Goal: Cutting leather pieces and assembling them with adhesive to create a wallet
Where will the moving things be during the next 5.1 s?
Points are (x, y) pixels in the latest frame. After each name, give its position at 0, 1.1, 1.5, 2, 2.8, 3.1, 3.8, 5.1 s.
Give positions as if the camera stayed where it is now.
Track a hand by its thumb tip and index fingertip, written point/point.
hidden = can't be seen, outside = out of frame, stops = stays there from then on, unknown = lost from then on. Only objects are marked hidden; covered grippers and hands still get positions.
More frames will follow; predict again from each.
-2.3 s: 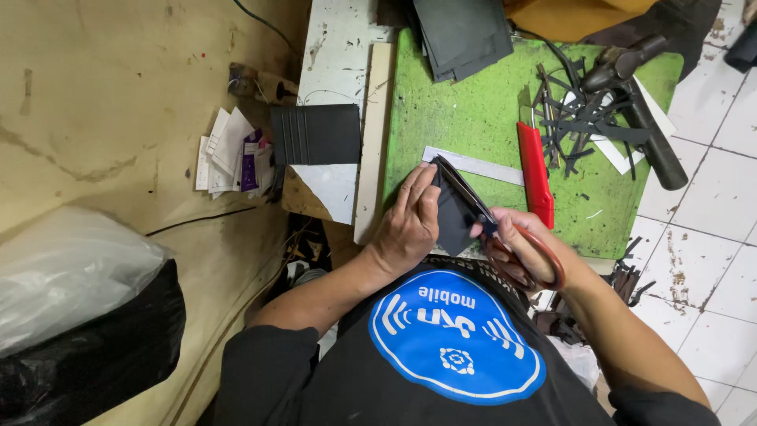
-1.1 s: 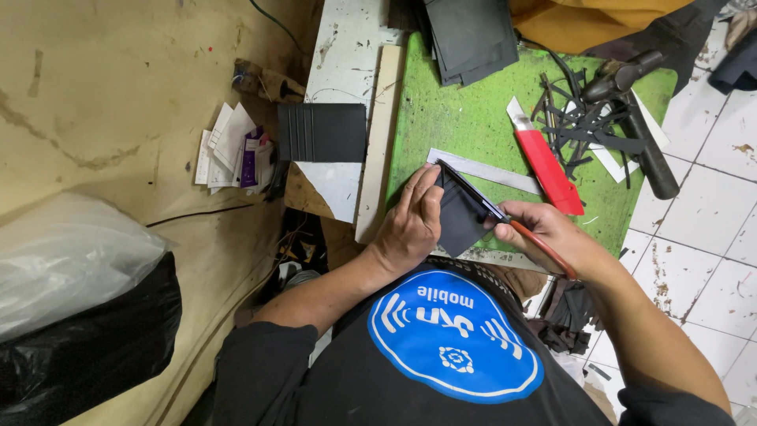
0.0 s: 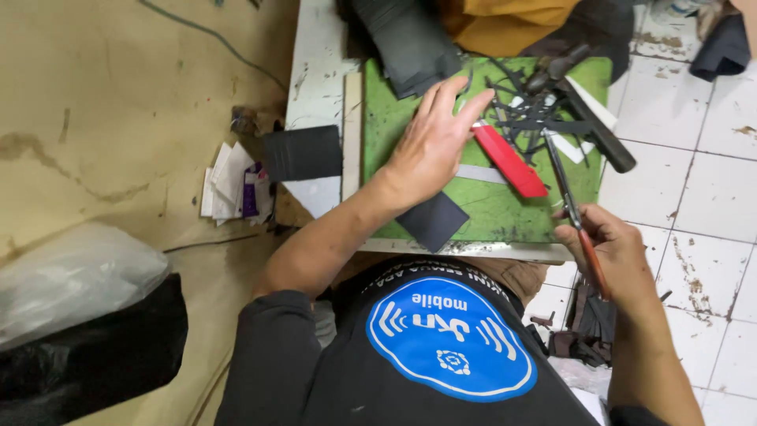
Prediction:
scissors with copper-brown handles: (574, 215) (566, 231) (531, 227) (525, 221) (555, 209) (568, 174) (547, 155) (547, 155)
red utility knife: (507, 159) (507, 159) (507, 159) (507, 159) (507, 159) (507, 159) (495, 146) (530, 228)
metal ruler: (479, 173) (479, 173) (479, 173) (479, 173) (479, 173) (479, 173) (479, 173) (481, 194)
black leather card-slot panel: (431, 218) (426, 231) (475, 120) (464, 124) (462, 105) (388, 25) (400, 12) (400, 12)
black leather card-slot panel: (303, 153) (303, 153) (303, 153) (303, 153) (303, 153) (303, 153) (318, 153) (422, 176)
left hand: (459, 128)/(487, 91) (413, 238)/(413, 207) (464, 151)/(467, 143) (457, 161)/(454, 142) (440, 133)/(427, 137) (345, 24)/(353, 6) (332, 128)/(317, 94) (431, 180)/(425, 141)
right hand: (557, 230)/(555, 217) (552, 242)/(540, 235) (529, 244)/(503, 230) (520, 233)/(499, 223) (537, 224)/(537, 209) (559, 195)/(576, 161) (484, 181)/(513, 147) (503, 239)/(509, 230)

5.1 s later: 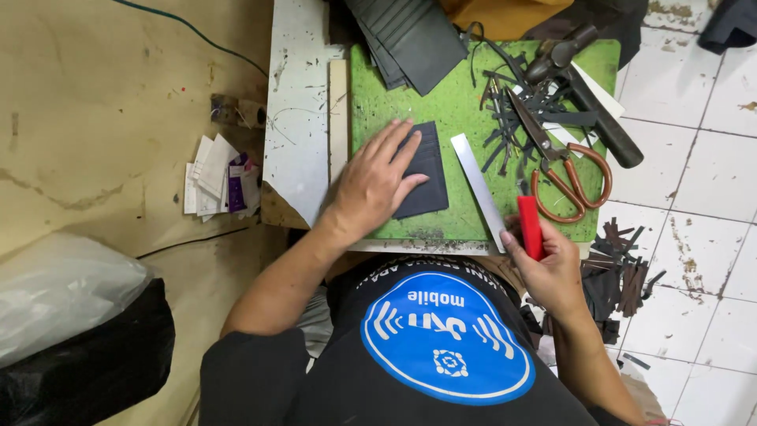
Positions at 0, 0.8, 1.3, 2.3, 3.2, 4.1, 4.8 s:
red utility knife: (530, 225) (459, 234) (453, 239) (455, 238) (459, 163) (476, 220) (459, 171)
metal ruler: (479, 189) (436, 171) (440, 170) (443, 165) (438, 165) (436, 162) (435, 171)
left hand: (426, 178)/(420, 136) (435, 185)/(426, 150) (447, 198)/(432, 147) (455, 204)/(434, 145) (452, 205)/(430, 148) stops
right hand: (502, 239)/(508, 230) (467, 248)/(464, 223) (461, 250)/(463, 223) (461, 245)/(463, 221) (461, 205)/(465, 166) (481, 266)/(479, 228) (462, 210)/(466, 171)

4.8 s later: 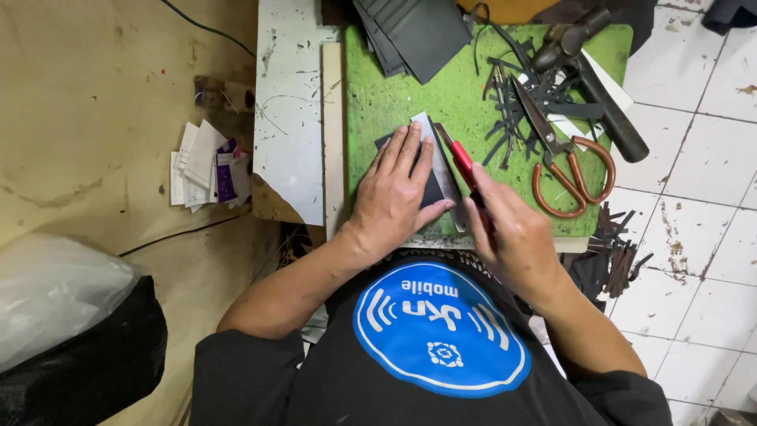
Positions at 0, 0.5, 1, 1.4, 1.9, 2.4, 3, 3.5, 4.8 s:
scissors with copper-brown handles: (555, 147) (555, 147) (555, 147) (555, 147) (555, 147) (555, 147) (555, 147) (555, 147) (498, 258)
red utility knife: (465, 167) (455, 159) (487, 236) (476, 193) (511, 150) (501, 154) (501, 165) stops
metal ruler: (441, 170) (438, 167) (442, 167) (448, 177) (488, 126) (502, 118) stops
black leather card-slot panel: (419, 175) (418, 174) (416, 173) (417, 174) (423, 156) (424, 157) (424, 159) stops
left hand: (453, 204)/(431, 143) (448, 204)/(431, 141) (457, 204)/(430, 139) (446, 197)/(430, 144) (453, 195)/(458, 182) (454, 196)/(457, 189) (466, 193)/(462, 194) (461, 191)/(460, 187) (462, 192)/(456, 188)
right hand: (466, 206)/(471, 166) (458, 199)/(462, 152) (490, 285)/(493, 240) (455, 230)/(478, 191) (510, 180)/(528, 143) (484, 195)/(491, 180) (459, 225)/(459, 212) (471, 232)/(471, 213) (541, 258)/(477, 263)

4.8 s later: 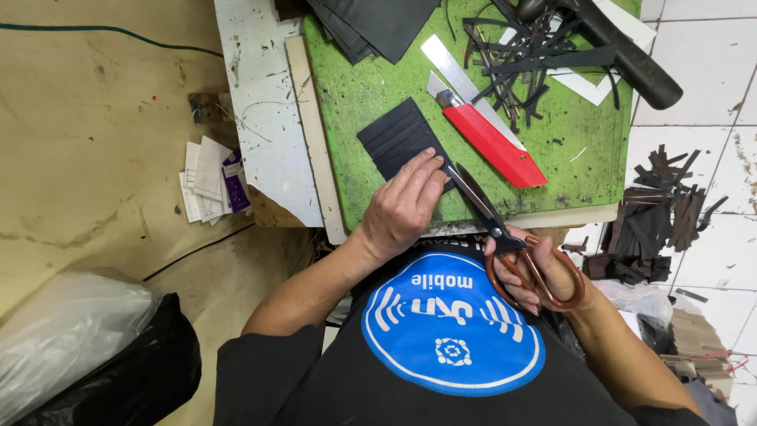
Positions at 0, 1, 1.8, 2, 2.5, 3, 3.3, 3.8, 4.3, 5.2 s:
scissors with copper-brown handles: (504, 240) (485, 222) (483, 219) (483, 222) (479, 218) (476, 215) (474, 215) (472, 211) (469, 209) (473, 200)
left hand: (447, 177)/(440, 173) (427, 177)/(421, 177) (423, 181)/(419, 179) (421, 180)/(416, 179) (419, 182)/(414, 182) (417, 183)/(412, 185) (387, 163)/(393, 163) (410, 138)/(410, 136) stops
right hand: (549, 237)/(483, 247) (500, 225)/(468, 230) (497, 216)/(468, 226) (503, 217)/(465, 229) (497, 211)/(462, 224) (487, 211)/(459, 221) (484, 213)/(457, 223) (487, 204)/(451, 221) (479, 207)/(452, 220) (498, 189)/(455, 205)

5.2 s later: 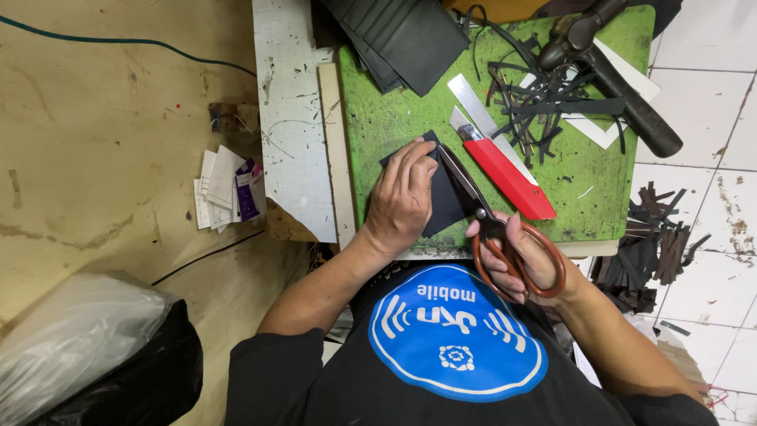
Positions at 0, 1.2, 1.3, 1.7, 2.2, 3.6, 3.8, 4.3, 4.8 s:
scissors with copper-brown handles: (491, 224) (485, 214) (484, 214) (484, 211) (492, 214) (580, 190) (579, 185) (568, 153) (554, 129)
red utility knife: (505, 172) (505, 172) (505, 172) (505, 172) (505, 172) (505, 172) (505, 172) (505, 172) (497, 155)
black leather card-slot panel: (431, 185) (428, 183) (428, 183) (429, 182) (433, 183) (434, 174) (438, 184) outside outside
left hand: (434, 162)/(432, 162) (432, 165)/(429, 163) (433, 165)/(429, 163) (434, 166)/(430, 164) (423, 166)/(424, 168) (420, 184)/(390, 155) (426, 194)/(401, 164) outside (392, 129)/(393, 121)
right hand: (516, 215)/(472, 227) (499, 209)/(466, 223) (496, 211)/(467, 223) (492, 210)/(467, 220) (500, 212)/(473, 219) (569, 213)/(588, 176) (561, 211)/(586, 178) (560, 186)/(581, 152) (509, 185)/(526, 154)

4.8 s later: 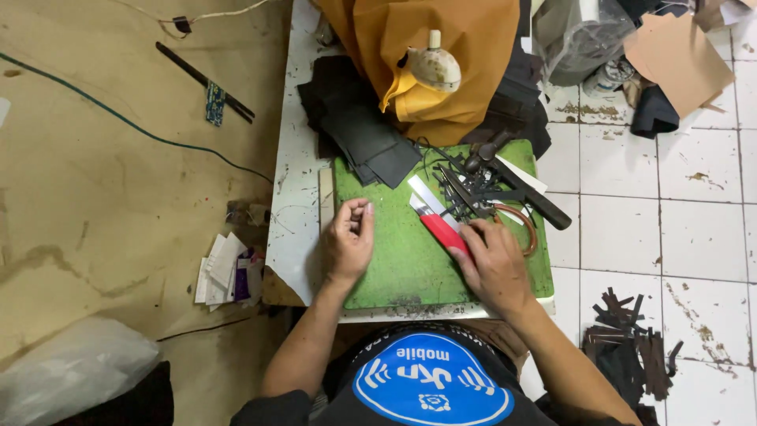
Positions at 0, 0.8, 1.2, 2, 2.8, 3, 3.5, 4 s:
red utility knife: (441, 231) (451, 248) (433, 257) (433, 251) (399, 240) (396, 240) (396, 235) (401, 230)
left hand: (365, 210)/(366, 206) (369, 169)/(333, 152) (432, 245)/(435, 241) (435, 269)/(434, 224) (399, 238)/(399, 232) (396, 237)/(395, 231) (395, 236)/(394, 231) (402, 231)/(401, 226)
right hand: (451, 250)/(459, 228) (461, 255)/(452, 238) (446, 261)/(432, 241) (428, 258)/(421, 259) (413, 271)/(421, 258) (411, 273)/(426, 261) (406, 269)/(426, 259) (412, 269)/(428, 262)

